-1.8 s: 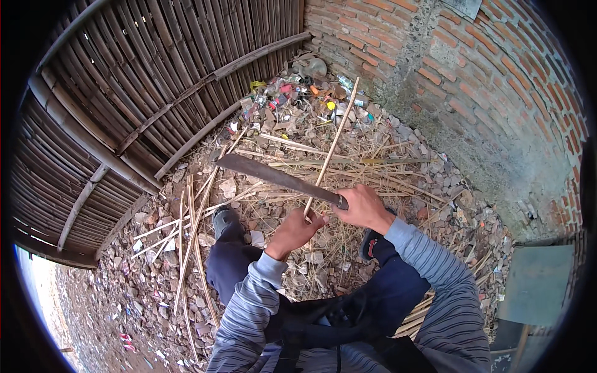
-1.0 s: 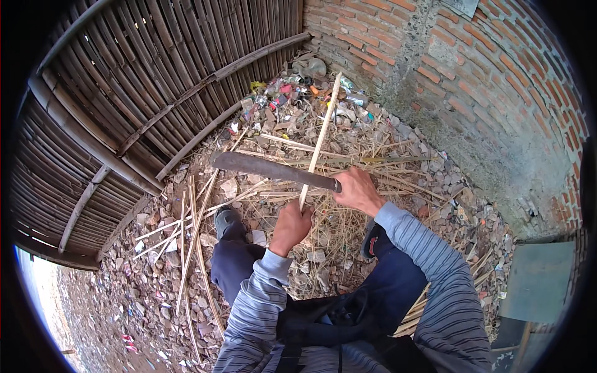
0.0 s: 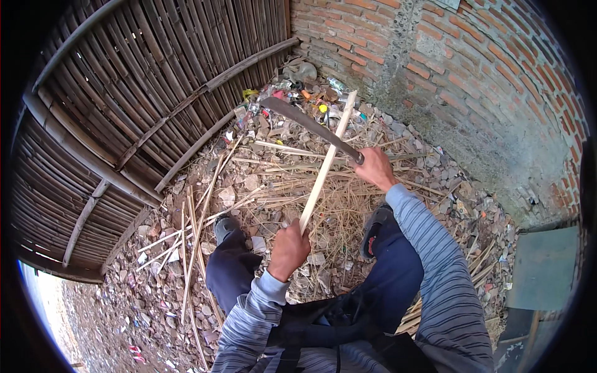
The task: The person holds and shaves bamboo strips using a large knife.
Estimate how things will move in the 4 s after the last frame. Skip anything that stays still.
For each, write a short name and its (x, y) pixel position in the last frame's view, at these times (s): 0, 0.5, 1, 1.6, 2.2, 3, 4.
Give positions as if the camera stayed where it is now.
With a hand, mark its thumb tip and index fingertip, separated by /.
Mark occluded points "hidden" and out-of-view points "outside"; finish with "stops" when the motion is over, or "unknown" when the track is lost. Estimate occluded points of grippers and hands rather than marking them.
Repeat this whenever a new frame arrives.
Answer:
large machete knife: (322, 131) (312, 150) (320, 161) (345, 127) (306, 190) (312, 194) (337, 135)
pale bamboo strip: (322, 175) (326, 181) (328, 190) (323, 207) (321, 202) (330, 206) (330, 188)
left hand: (307, 231)/(299, 226) (306, 252)/(298, 243) (300, 268)/(293, 269) (307, 289)/(294, 290) (314, 265)/(304, 267) (316, 269)/(317, 279) (307, 267)/(299, 267)
right hand: (356, 161)/(357, 159) (355, 177)/(356, 173) (366, 176)/(365, 168) (373, 167)/(380, 168) (355, 199)/(351, 184) (360, 191)/(355, 183) (374, 172)/(374, 165)

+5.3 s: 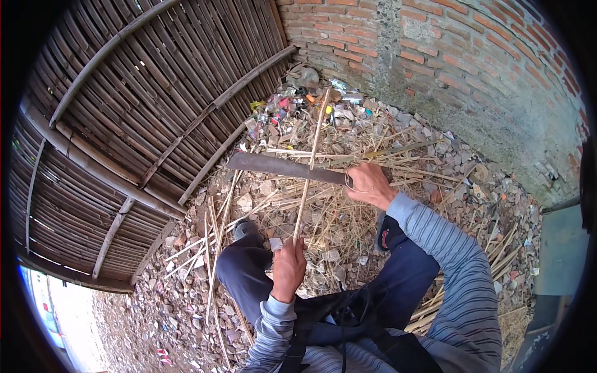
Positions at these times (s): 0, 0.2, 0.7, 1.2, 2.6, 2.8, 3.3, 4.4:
large machete knife: (303, 171) (295, 204) (322, 140) (328, 136) (293, 218) (293, 208) (306, 155) (295, 214)
pale bamboo strip: (307, 185) (312, 184) (320, 199) (323, 202) (304, 194) (303, 191) (298, 199) (306, 192)
left hand: (302, 242)/(300, 245) (303, 242)/(303, 245) (303, 266)/(300, 268) (299, 274)/(294, 273) (317, 254)/(307, 262) (318, 255)/(299, 262) (312, 267)/(291, 275) (304, 256)/(300, 253)
right hand: (347, 185)/(353, 179) (342, 200)/(345, 194) (362, 167)/(366, 161) (370, 156)/(371, 151) (323, 226)/(334, 200) (323, 218)/(334, 195) (334, 177)/(346, 171) (322, 222)/(338, 207)

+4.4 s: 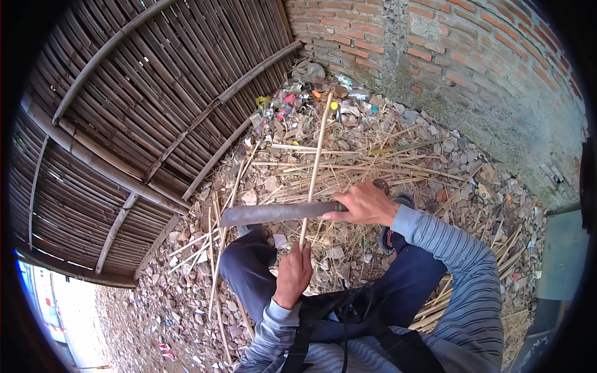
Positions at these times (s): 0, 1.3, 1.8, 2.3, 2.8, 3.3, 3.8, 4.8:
large machete knife: (300, 211) (309, 166) (306, 193) (352, 139) (356, 103) (293, 202) (294, 196) (299, 181)
pale bamboo strip: (312, 188) (311, 191) (316, 203) (311, 190) (319, 193) (307, 184) (305, 184) (300, 195)
left hand: (308, 253)/(304, 251) (302, 266)/(301, 254) (310, 269)/(303, 266) (298, 261)/(295, 278) (301, 265)/(304, 281) (311, 251)/(300, 249) (307, 248)/(296, 247) (300, 260)/(292, 257)
right hand: (327, 220)/(344, 204) (339, 187)/(351, 183) (338, 204)/(346, 191) (370, 154)/(384, 173) (383, 138)/(377, 159) (331, 215)/(343, 196) (327, 211)/(339, 190) (326, 196)/(342, 182)

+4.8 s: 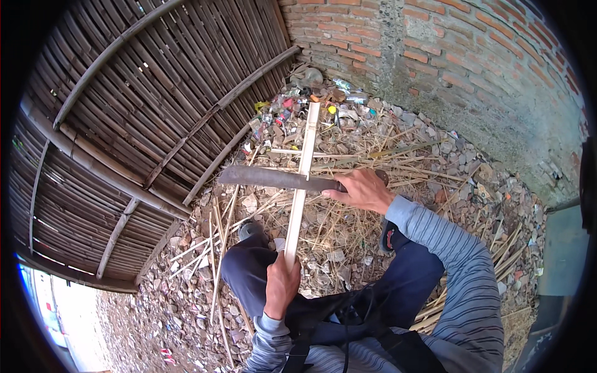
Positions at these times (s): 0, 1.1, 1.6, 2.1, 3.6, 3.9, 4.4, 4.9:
large machete knife: (298, 182) (309, 172) (313, 150) (336, 149) (319, 149) (320, 152) (326, 145) (323, 168)
pale bamboo strip: (299, 196) (311, 206) (310, 208) (317, 206) (314, 206) stops
left hand: (301, 261)/(292, 257) (304, 270)/(296, 264) (304, 278)/(297, 276) (311, 272)/(302, 272) (299, 282)/(293, 269) (301, 284)/(290, 264) (304, 290)/(295, 270) (302, 288)/(292, 269)
right hand: (325, 197)/(341, 183) (337, 187)/(349, 178) (343, 168)/(354, 162) (349, 164)/(351, 181) (344, 166)/(358, 163) (342, 170)/(351, 190) (347, 162)/(358, 161) (352, 176)/(361, 160)

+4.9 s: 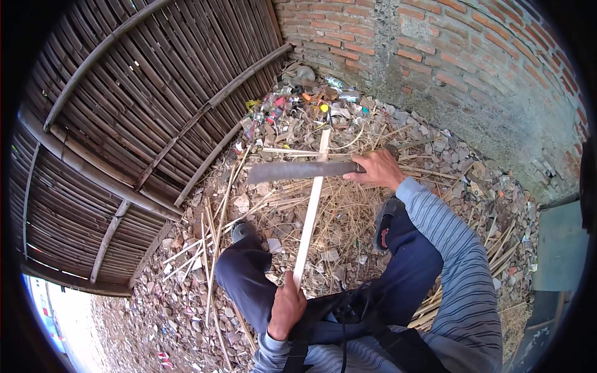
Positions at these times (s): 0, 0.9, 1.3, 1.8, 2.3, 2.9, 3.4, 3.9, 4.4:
large machete knife: (317, 169) (378, 144) (347, 170) (303, 205) (354, 188) (310, 127) (280, 118) (282, 134) (290, 127)
pale bamboo strip: (311, 213) (273, 202) (267, 224) (237, 235) (240, 252) (288, 184) (268, 180) (270, 205) (265, 225)
left hand: (299, 291)/(287, 272) (279, 254)/(268, 252) (279, 253)/(264, 251) (237, 272)/(252, 274) (235, 288)/(253, 297) (303, 214)/(298, 212) (281, 196)/(278, 185) (282, 209)/(262, 192) (280, 279)/(256, 257)
right hand: (347, 177)/(355, 160) (398, 163)/(410, 164) (363, 222)/(377, 213) (319, 216)/(329, 203) (355, 232)/(349, 218) (303, 175)/(304, 160) (268, 149)/(271, 145) (272, 162)/(274, 156) (275, 156)/(277, 150)

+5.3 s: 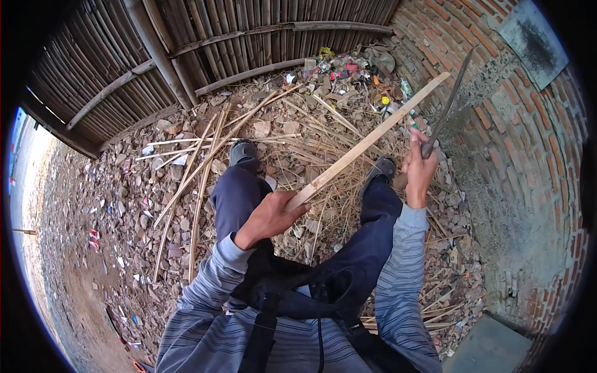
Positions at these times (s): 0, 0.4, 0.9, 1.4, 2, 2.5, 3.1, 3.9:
large machete knife: (443, 116) (335, 173) (328, 193) (317, 201) (317, 185) (325, 183) (348, 179) (300, 177)
pale bamboo strip: (340, 165) (322, 184) (300, 207) (298, 202) (314, 175) (318, 179) stops
left hand: (308, 208)/(296, 209) (306, 208)/(296, 194) (257, 229)/(259, 220) (223, 247)/(244, 218) (242, 172)/(236, 170) (165, 187)/(209, 212) (167, 191)/(205, 215) (176, 189)/(214, 214)
right hand: (414, 138)/(412, 133) (338, 217)/(343, 210) (327, 234)/(331, 234) (321, 240)/(324, 239) (323, 221)/(327, 224) (331, 204)/(328, 220) (346, 198)/(346, 215) (326, 218)/(329, 216)

